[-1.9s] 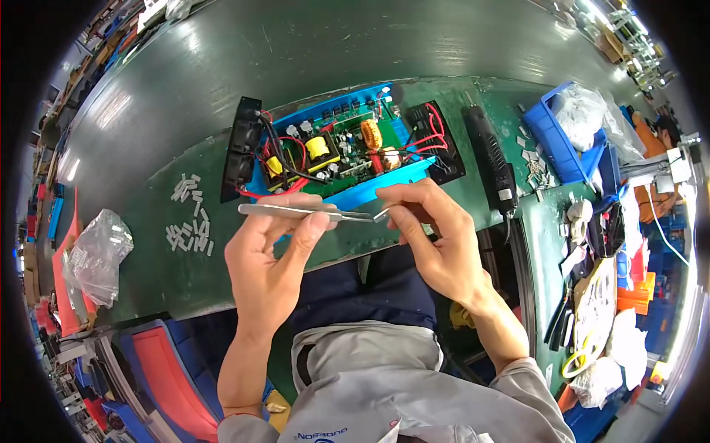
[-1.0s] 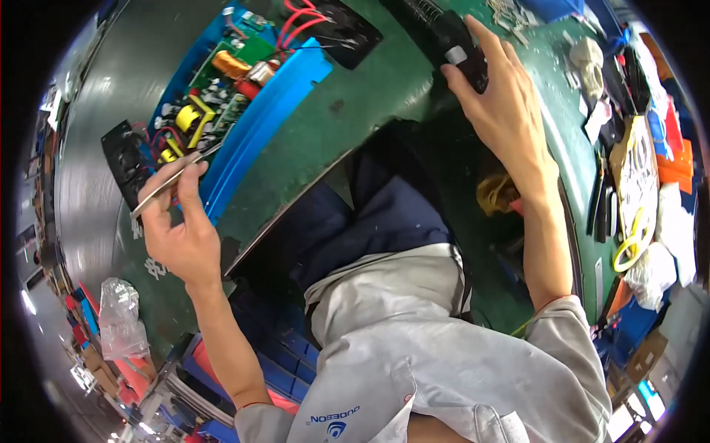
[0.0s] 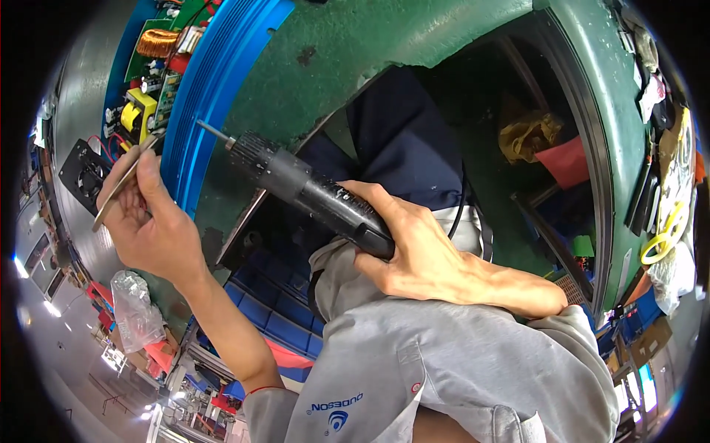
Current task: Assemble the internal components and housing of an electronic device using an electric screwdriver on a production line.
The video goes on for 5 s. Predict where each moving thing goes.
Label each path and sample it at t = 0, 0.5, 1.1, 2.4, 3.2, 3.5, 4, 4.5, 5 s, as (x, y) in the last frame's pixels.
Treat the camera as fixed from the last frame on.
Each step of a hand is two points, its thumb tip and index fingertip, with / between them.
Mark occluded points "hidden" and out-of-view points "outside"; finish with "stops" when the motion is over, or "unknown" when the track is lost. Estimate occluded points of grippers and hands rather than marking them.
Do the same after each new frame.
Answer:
metal tweezers: (125, 179) (128, 178) (167, 191) (157, 206) (157, 213) (156, 231) (182, 262) (185, 267) (177, 251)
black electric screwdriver: (311, 194) (308, 197) (334, 206) (342, 204) (330, 198) (339, 198) (348, 202) stops
blue housing with circuit board: (177, 83) (177, 83) (177, 83) (177, 83) (177, 83) (177, 83) (219, 85) (223, 82) (184, 77)
black end panel with fans: (84, 175) (84, 175) (84, 175) (84, 175) (84, 175) (84, 175) (114, 192) (116, 191) (96, 189)
left hand: (139, 156)/(128, 151) (148, 158)/(137, 154) (181, 169)/(157, 166) (185, 170)/(143, 159) (176, 174)/(152, 167) (177, 183)/(152, 178) (205, 223)/(173, 225) (207, 227)/(183, 234) (198, 200)/(163, 180)
right hand: (366, 252)/(343, 186) (375, 164)/(323, 231) (404, 215)/(383, 246) (419, 197)/(377, 244) (404, 220)/(384, 231) (378, 257)/(383, 231) (385, 257)/(387, 234) (388, 259)/(390, 237) (385, 256)/(398, 242)

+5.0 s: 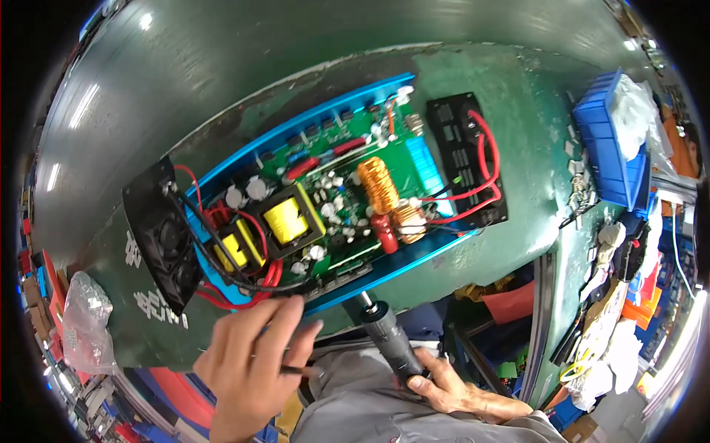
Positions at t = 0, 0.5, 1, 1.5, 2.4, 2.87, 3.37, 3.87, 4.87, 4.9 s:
metal tweezers: (291, 370) (327, 338) (325, 346) (336, 339) (336, 345) (327, 347) (238, 364) (256, 358) (200, 325) (199, 328)
black electric screwdriver: (392, 341) (390, 343) (393, 348) (387, 352) (383, 351) (384, 351) (450, 325) (521, 293) (551, 202) (551, 202)
blue housing with circuit board: (331, 202) (331, 202) (331, 202) (331, 202) (331, 202) (331, 202) (310, 214) (332, 199) (325, 195) (325, 195)
black end panel with fans: (162, 235) (162, 235) (162, 235) (162, 235) (162, 235) (162, 235) (156, 243) (169, 236) (174, 244) (174, 244)
left hand: (306, 325)/(291, 303) (319, 311)/(320, 279) (314, 312)/(319, 281) (330, 308)/(327, 284) (325, 312)/(318, 285) (325, 311)/(314, 288) (252, 335)/(232, 326) (277, 324)/(253, 319) (189, 316)/(179, 313) (188, 316)/(178, 312)
right hand: (403, 380)/(400, 368) (427, 368)/(391, 365) (404, 386)/(386, 367) (419, 364)/(374, 366) (404, 364)/(374, 359) (414, 356)/(376, 368) (461, 357)/(422, 337) (505, 332)/(489, 291) (474, 297)/(482, 272) (462, 308)/(471, 283)

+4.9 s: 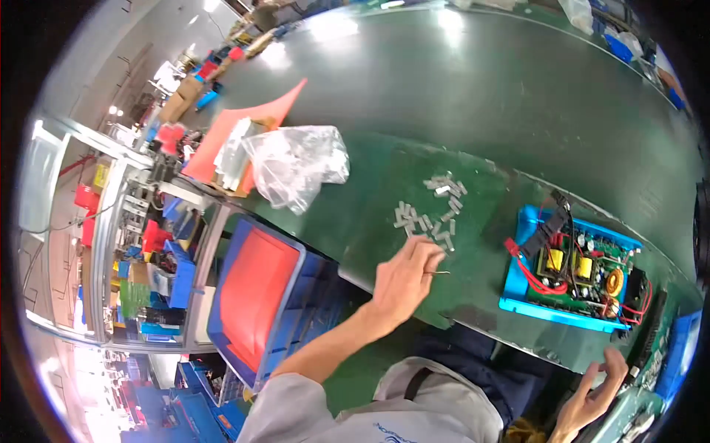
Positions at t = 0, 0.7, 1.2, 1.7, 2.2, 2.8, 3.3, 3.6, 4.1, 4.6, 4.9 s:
metal tweezers: (435, 272) (493, 325) (522, 320) (516, 290) (532, 275) (536, 273) (532, 270) (535, 273) (532, 284) (537, 303) (536, 307)
black electric screwdriver: (649, 330) (649, 330) (649, 330) (648, 331) (544, 389) (531, 374) (528, 373) (533, 374) (526, 379) (529, 388) (532, 387)
small metal clamp plate: hidden (536, 349) (552, 347) (548, 304) (553, 290) (547, 286) (544, 285) (546, 287) (555, 295) (565, 303) (563, 305)
left hand: (435, 259)/(435, 250) (514, 305)/(523, 320) (528, 329)/(527, 317) (521, 296)/(521, 288) (537, 280)/(538, 271) (542, 279)/(542, 267) (537, 276)/(539, 264) (542, 280)/(540, 265) (537, 289)/(538, 285) (539, 304)/(548, 296) (539, 309)/(549, 299)
right hand: (594, 365)/(607, 350) (547, 353)/(549, 340) (553, 352)/(559, 338) (628, 351)/(651, 342) (501, 416)/(516, 405) (523, 397)/(518, 381) (521, 396)/(510, 385) (532, 397)/(513, 381) (533, 393)/(493, 390) (535, 401)/(492, 401) (535, 403)/(496, 407)

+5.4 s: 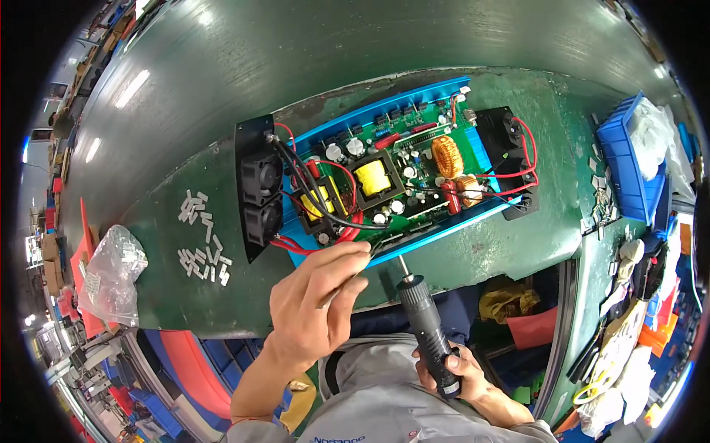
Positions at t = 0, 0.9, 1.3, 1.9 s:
metal tweezers: (336, 290) (376, 285) (378, 300) (238, 271)
left hand: (355, 270)/(356, 257) (362, 271)/(369, 244) (362, 276)/(372, 246) (268, 230)/(247, 208)
right hand: (451, 359)/(409, 353) (467, 337)/(407, 350) (455, 331)/(396, 347) (468, 346)/(435, 327)

